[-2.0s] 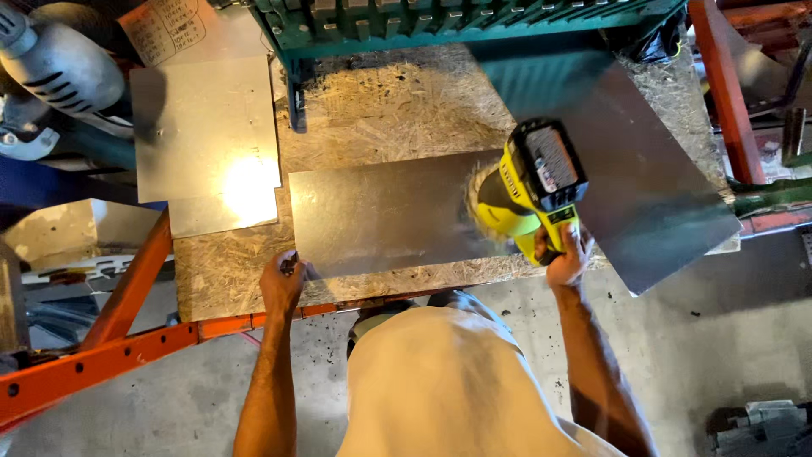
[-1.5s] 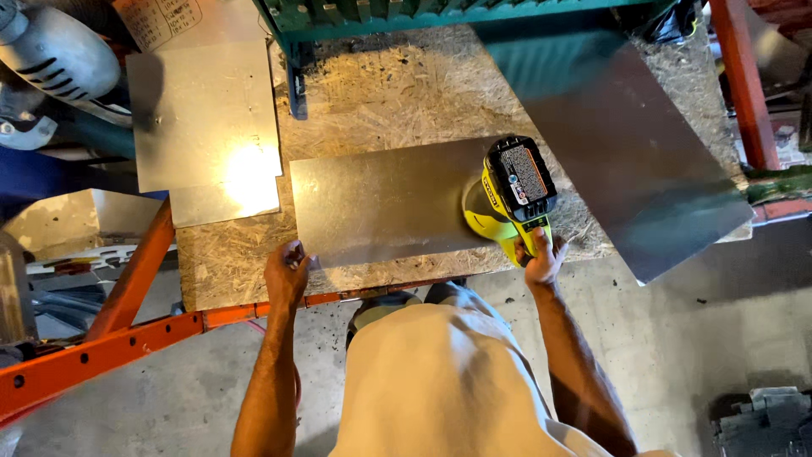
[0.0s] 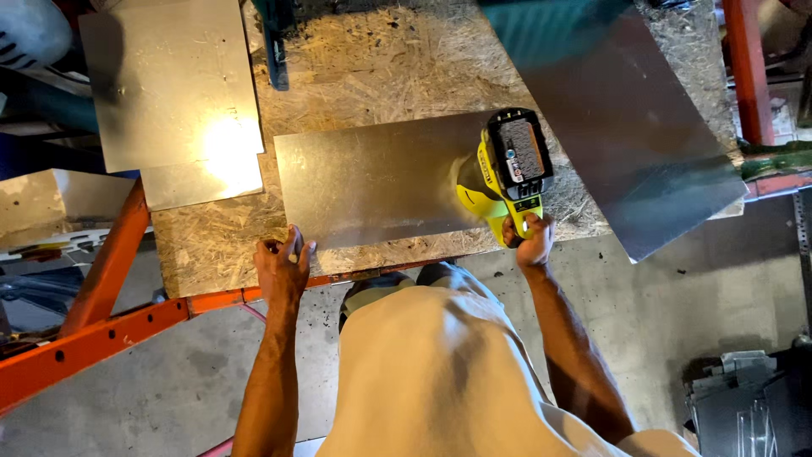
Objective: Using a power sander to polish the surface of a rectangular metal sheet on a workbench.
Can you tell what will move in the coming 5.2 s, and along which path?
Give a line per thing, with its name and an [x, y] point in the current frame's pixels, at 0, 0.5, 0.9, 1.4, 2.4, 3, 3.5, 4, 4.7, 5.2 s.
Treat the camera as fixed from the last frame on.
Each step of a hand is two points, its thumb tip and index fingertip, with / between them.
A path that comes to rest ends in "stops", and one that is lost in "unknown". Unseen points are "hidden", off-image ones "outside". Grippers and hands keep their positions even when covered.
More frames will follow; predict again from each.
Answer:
yellow-green and black cordless power sander: [506, 170] [503, 166] [501, 164] [503, 176] [500, 181] [489, 175] [510, 172] [490, 147] [475, 127] [489, 127]
right hand: [525, 212]/[509, 224] [523, 208]/[508, 219] [518, 211]/[504, 218] [523, 212]/[515, 229] [520, 219]/[513, 235] [518, 204]/[507, 214] [540, 201]/[530, 214] [518, 174]/[512, 187] [502, 153]/[495, 168] [517, 155]/[510, 169]

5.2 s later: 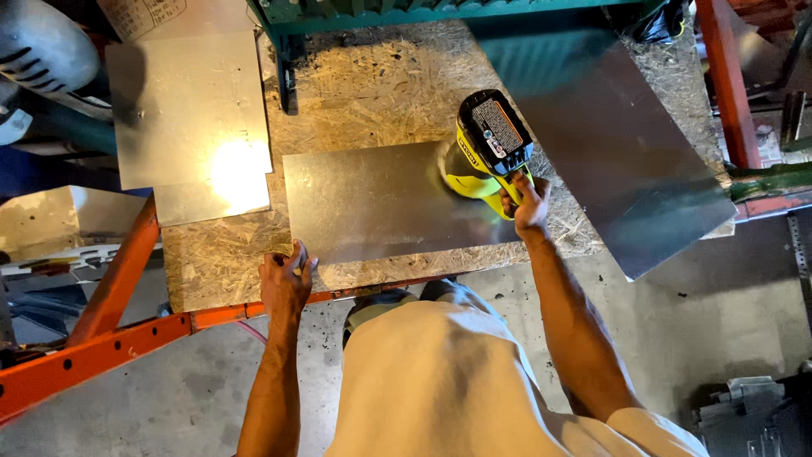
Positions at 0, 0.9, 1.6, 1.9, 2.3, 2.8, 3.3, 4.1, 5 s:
yellow-green and black cordless power sander: [487, 149] [426, 150] [387, 152] [376, 149] [359, 155] [342, 158] [315, 155] [304, 158] [306, 169]
left hand: [316, 259]/[300, 242] [321, 260]/[301, 244] [314, 260]/[301, 244] [305, 265]/[303, 243] [304, 264]/[298, 243] [299, 261]/[299, 242] [301, 263]/[297, 242] [306, 264]/[299, 245] [310, 262]/[302, 249]
right hand: [514, 174]/[509, 187] [457, 173]/[455, 186] [421, 171]/[425, 182] [406, 167]/[412, 183] [389, 172]/[395, 183] [372, 174]/[380, 186] [339, 167]/[351, 181] [331, 169]/[345, 183] [346, 179]/[358, 195]

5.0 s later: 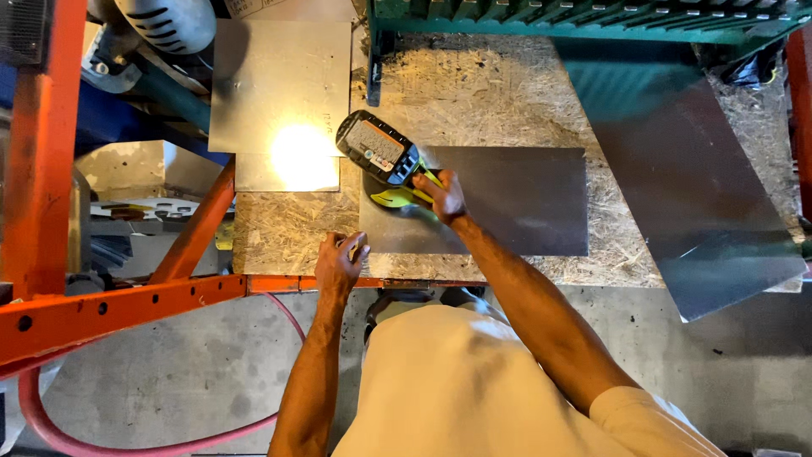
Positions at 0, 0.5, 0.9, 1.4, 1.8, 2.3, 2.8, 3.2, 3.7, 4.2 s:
yellow-green and black cordless power sander: [383, 159] [388, 168] [386, 178] [385, 186] [384, 194] [386, 202] [402, 209] [400, 196] [390, 156] [397, 164]
right hand: [419, 174]/[427, 190] [415, 182]/[421, 202] [410, 192]/[419, 212] [412, 201]/[420, 218] [412, 210]/[422, 227] [414, 219]/[424, 235] [426, 228]/[434, 242] [425, 214]/[434, 232] [411, 173]/[414, 187] [421, 181]/[424, 200]

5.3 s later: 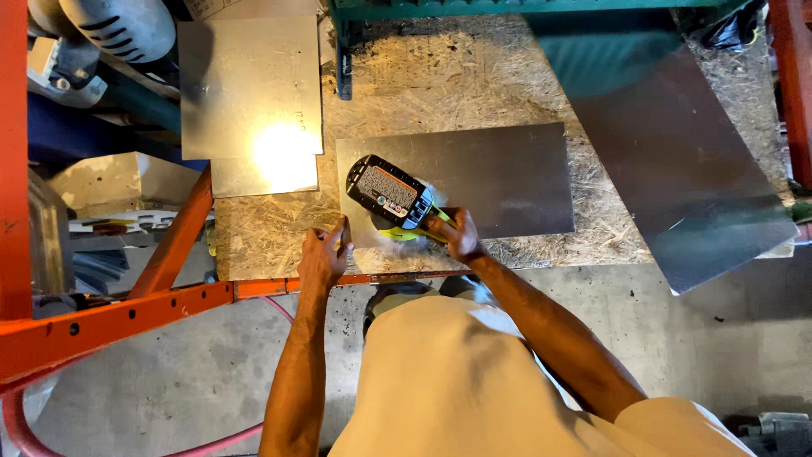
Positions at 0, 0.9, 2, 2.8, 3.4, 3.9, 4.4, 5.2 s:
yellow-green and black cordless power sander: [391, 198] [412, 202] [442, 198] [475, 198] [510, 193] [521, 192] [542, 189] [556, 176]
right hand: [423, 218]/[430, 232] [454, 224]/[461, 226] [475, 219]/[481, 228] [511, 225]/[508, 236] [540, 219]/[536, 223] [551, 220]/[544, 232] [571, 220]/[561, 234] [583, 206]/[574, 220]

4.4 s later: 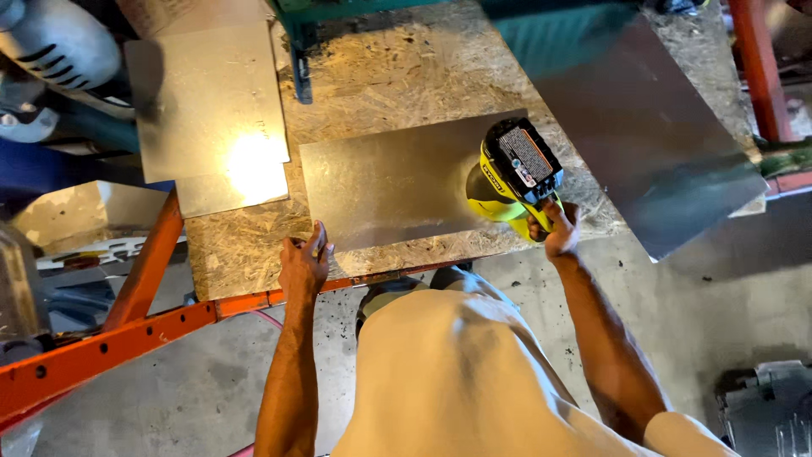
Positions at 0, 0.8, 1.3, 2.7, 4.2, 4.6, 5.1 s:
yellow-green and black cordless power sander: [514, 174] [526, 160] [513, 131] [400, 142] [328, 142] [322, 141] [316, 141]
right hand: [545, 202]/[537, 216] [556, 186]/[549, 202] [544, 150]/[539, 167] [433, 158]/[439, 168] [361, 148]/[369, 160] [348, 152]/[361, 165] [344, 148]/[357, 166]

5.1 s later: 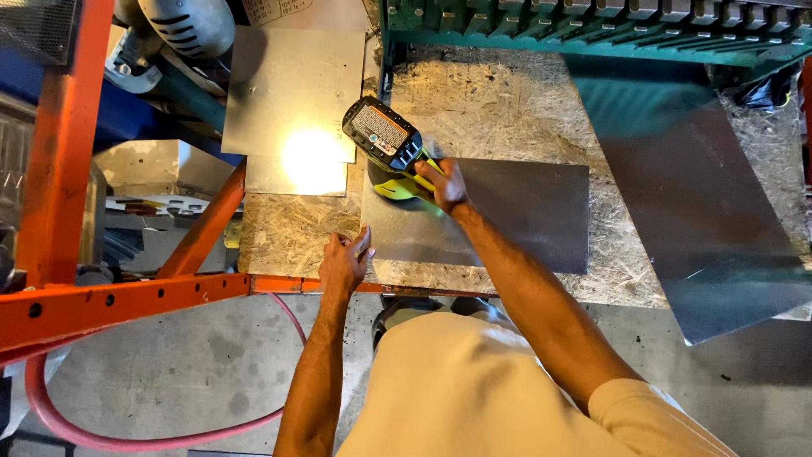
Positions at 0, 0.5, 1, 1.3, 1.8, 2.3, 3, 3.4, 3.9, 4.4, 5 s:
yellow-green and black cordless power sander: [388, 149] [393, 154] [388, 162] [392, 167] [393, 184] [394, 196] [394, 215] [413, 215] [433, 215] [451, 209] [483, 223]
left hand: [372, 251]/[367, 229] [372, 251]/[365, 234] [367, 250]/[365, 250] [366, 256]/[366, 250] [367, 258]/[365, 254] [367, 256]/[365, 254] [368, 256]/[364, 253] [368, 257]/[365, 254] [371, 256]/[366, 254] [374, 252]/[368, 229] [375, 253]/[368, 228]
right hand: [413, 160]/[419, 180] [418, 169]/[423, 187] [409, 179]/[418, 195] [417, 183]/[423, 201] [417, 203]/[425, 221] [421, 219]/[426, 232] [420, 234]/[427, 247] [442, 240]/[447, 253] [461, 239]/[463, 250] [480, 232]/[489, 235] [513, 253]/[514, 261]

